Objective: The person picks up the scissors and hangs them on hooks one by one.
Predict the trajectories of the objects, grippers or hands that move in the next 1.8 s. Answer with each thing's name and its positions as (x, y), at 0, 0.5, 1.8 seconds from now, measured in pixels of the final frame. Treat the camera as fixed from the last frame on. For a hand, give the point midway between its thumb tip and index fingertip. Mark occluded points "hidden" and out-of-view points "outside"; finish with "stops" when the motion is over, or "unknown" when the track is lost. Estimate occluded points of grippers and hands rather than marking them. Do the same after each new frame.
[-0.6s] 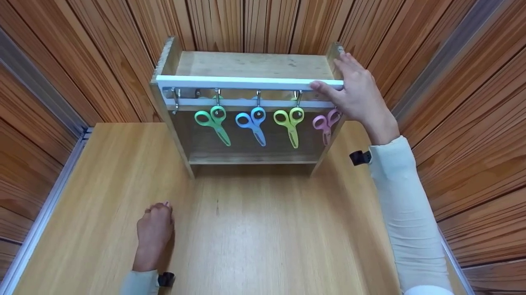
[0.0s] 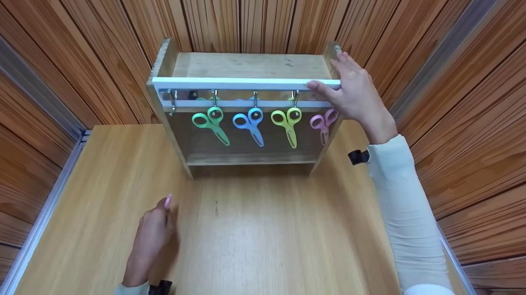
pink scissors: (168, 202) (173, 187) (167, 134)
left hand: (174, 204) (183, 192) (180, 127)

